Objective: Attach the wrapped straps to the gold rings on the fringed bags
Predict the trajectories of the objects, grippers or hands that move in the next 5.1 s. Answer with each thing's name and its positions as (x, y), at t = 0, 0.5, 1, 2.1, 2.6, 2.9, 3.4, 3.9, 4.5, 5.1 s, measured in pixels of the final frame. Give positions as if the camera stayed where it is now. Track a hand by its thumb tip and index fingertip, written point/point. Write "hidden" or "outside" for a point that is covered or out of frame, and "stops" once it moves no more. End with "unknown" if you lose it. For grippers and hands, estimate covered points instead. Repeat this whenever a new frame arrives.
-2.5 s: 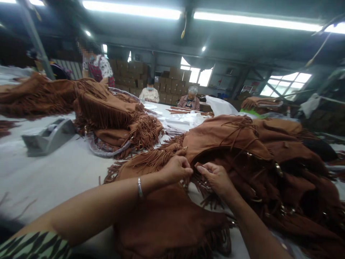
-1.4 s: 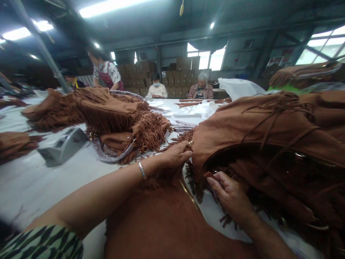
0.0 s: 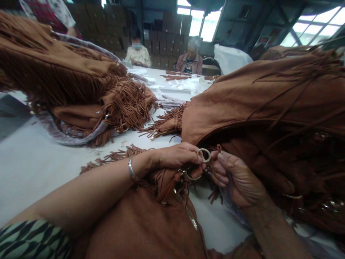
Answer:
brown fringed bag with gold rings: (148, 230) (146, 243) (145, 257) (170, 213) (181, 205) (188, 200) (150, 257) outside (147, 253) (148, 252)
plastic-wrapped brown strap: (233, 206) (236, 212) (247, 212) (277, 212) (287, 218) (293, 221) (295, 232) (288, 235) (272, 224) (274, 226)
left hand: (204, 162)/(204, 167) (206, 172)/(203, 178) (212, 154)/(199, 188) (221, 158)/(216, 168) unknown
right hand: (216, 152)/(213, 157) (207, 161)/(211, 166) (209, 170)/(214, 176) (213, 180)/(203, 170) unknown

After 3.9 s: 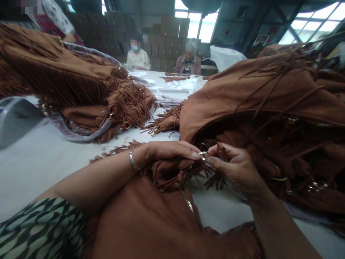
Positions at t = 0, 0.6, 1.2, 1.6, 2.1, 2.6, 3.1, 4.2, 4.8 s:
plastic-wrapped brown strap: (264, 200) (254, 195) (256, 197) (251, 201) (246, 203) (247, 199) (252, 194) (254, 196) (249, 193)
left hand: (202, 162)/(202, 165) (209, 163)/(201, 154) (212, 167)/(196, 157) (209, 172)/(204, 161) (211, 164)/(197, 155) (206, 159)/(197, 153) (204, 157)/(196, 152) (201, 154)/(194, 153) (200, 152)/(194, 151)
right hand: (204, 157)/(207, 157) (213, 164)/(219, 167) (217, 161)/(220, 165) (211, 156)/(214, 162) (207, 153)/(213, 159) (207, 156)/(209, 158) (215, 154)/(213, 147) (206, 157)/(208, 156) (203, 156)/(204, 156)

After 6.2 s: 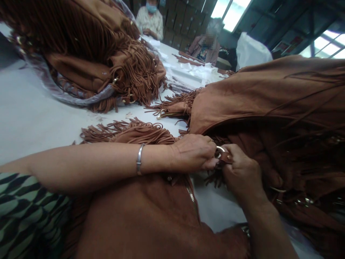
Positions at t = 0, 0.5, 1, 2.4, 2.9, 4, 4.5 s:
brown fringed bag with gold rings: (143, 217) (142, 221) (142, 222) (143, 225) (153, 210) (187, 181) (153, 211)
plastic-wrapped brown strap: (275, 219) (287, 229) (287, 234) (284, 225) (289, 221) (291, 220) (274, 209)
left hand: (218, 162)/(208, 155) (215, 163)/(205, 158) (217, 164)/(207, 159) (216, 180)/(210, 166) (227, 185)/(217, 170) (223, 178)/(213, 170) (217, 170)/(213, 158)
right hand: (226, 157)/(220, 150) (222, 160)/(212, 157) (222, 163)/(217, 164) (210, 172)/(213, 173) (243, 172)/(234, 153) (240, 170)/(233, 162) (228, 168)/(218, 157)

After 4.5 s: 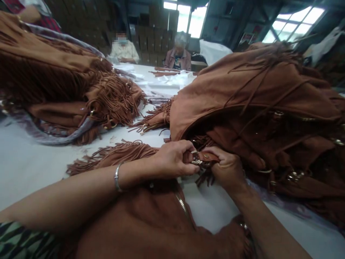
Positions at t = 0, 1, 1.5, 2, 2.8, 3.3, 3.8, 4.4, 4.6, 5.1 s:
brown fringed bag with gold rings: (140, 227) (139, 230) (140, 229) (136, 230) (151, 220) (150, 231) (146, 230) (140, 212) (159, 234) (159, 234)
plastic-wrapped brown strap: (259, 191) (261, 194) (270, 191) (249, 190) (241, 184) (248, 199) (278, 191) (197, 128) (206, 130) (209, 140)
left hand: (197, 168)/(193, 158) (199, 167)/(198, 156) (192, 169)/(195, 156) (190, 169)/(191, 157) (196, 164)/(198, 146) (201, 154)/(196, 150) (184, 134)/(187, 133) (163, 113)/(158, 120) (201, 158)/(191, 171) (212, 169)/(211, 176)
right hand: (212, 162)/(201, 154) (213, 157)/(205, 148) (215, 172)/(212, 169) (202, 163)/(195, 157) (283, 209)/(269, 194) (264, 220)/(262, 222) (330, 220)/(295, 206) (197, 138)/(195, 140) (205, 142)/(203, 140) (210, 144)/(206, 146)

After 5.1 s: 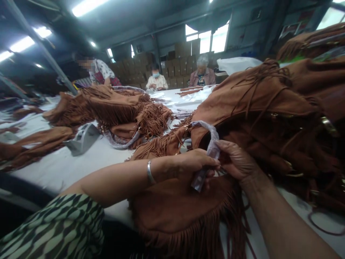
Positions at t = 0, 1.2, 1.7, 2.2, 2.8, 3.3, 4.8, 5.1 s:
brown fringed bag with gold rings: (181, 198) (181, 198) (181, 198) (181, 198) (181, 198) (168, 183) (165, 176) (165, 174)
plastic-wrapped brown strap: (214, 140) (211, 145) (205, 139) (205, 137) (237, 141) (220, 139) (200, 139) (201, 141)
left hand: (218, 162)/(217, 166) (209, 173)/(203, 179) (209, 152)/(207, 154) (209, 149)/(209, 156) (250, 188)/(243, 178) (218, 154)/(221, 151) (208, 151)/(206, 148) (203, 148)/(214, 156)

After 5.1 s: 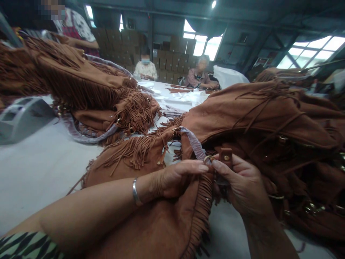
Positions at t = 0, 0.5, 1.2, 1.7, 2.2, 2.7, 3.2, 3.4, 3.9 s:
brown fringed bag with gold rings: (156, 205) (137, 195) (107, 209) (112, 177) (113, 170) (112, 172) (109, 172) (110, 176) (109, 177)
plastic-wrapped brown strap: (202, 153) (204, 163) (195, 173) (191, 158) (190, 156) (189, 155) (192, 157) (193, 163) (190, 170)
left hand: (208, 168)/(217, 177) (214, 190)/(202, 197) (200, 195)/(186, 185) (190, 187)/(176, 183) (182, 177)/(171, 175) (183, 187)/(177, 183) (190, 182)/(172, 179) (189, 187)/(175, 185) (189, 200)/(179, 188)
right hand: (212, 160)/(211, 159) (208, 179)/(209, 177) (193, 183)/(198, 180) (183, 181)/(193, 185) (182, 180)/(186, 174) (180, 187)/(185, 154) (201, 174)/(202, 185) (200, 188)/(203, 200) (196, 206)/(208, 217)

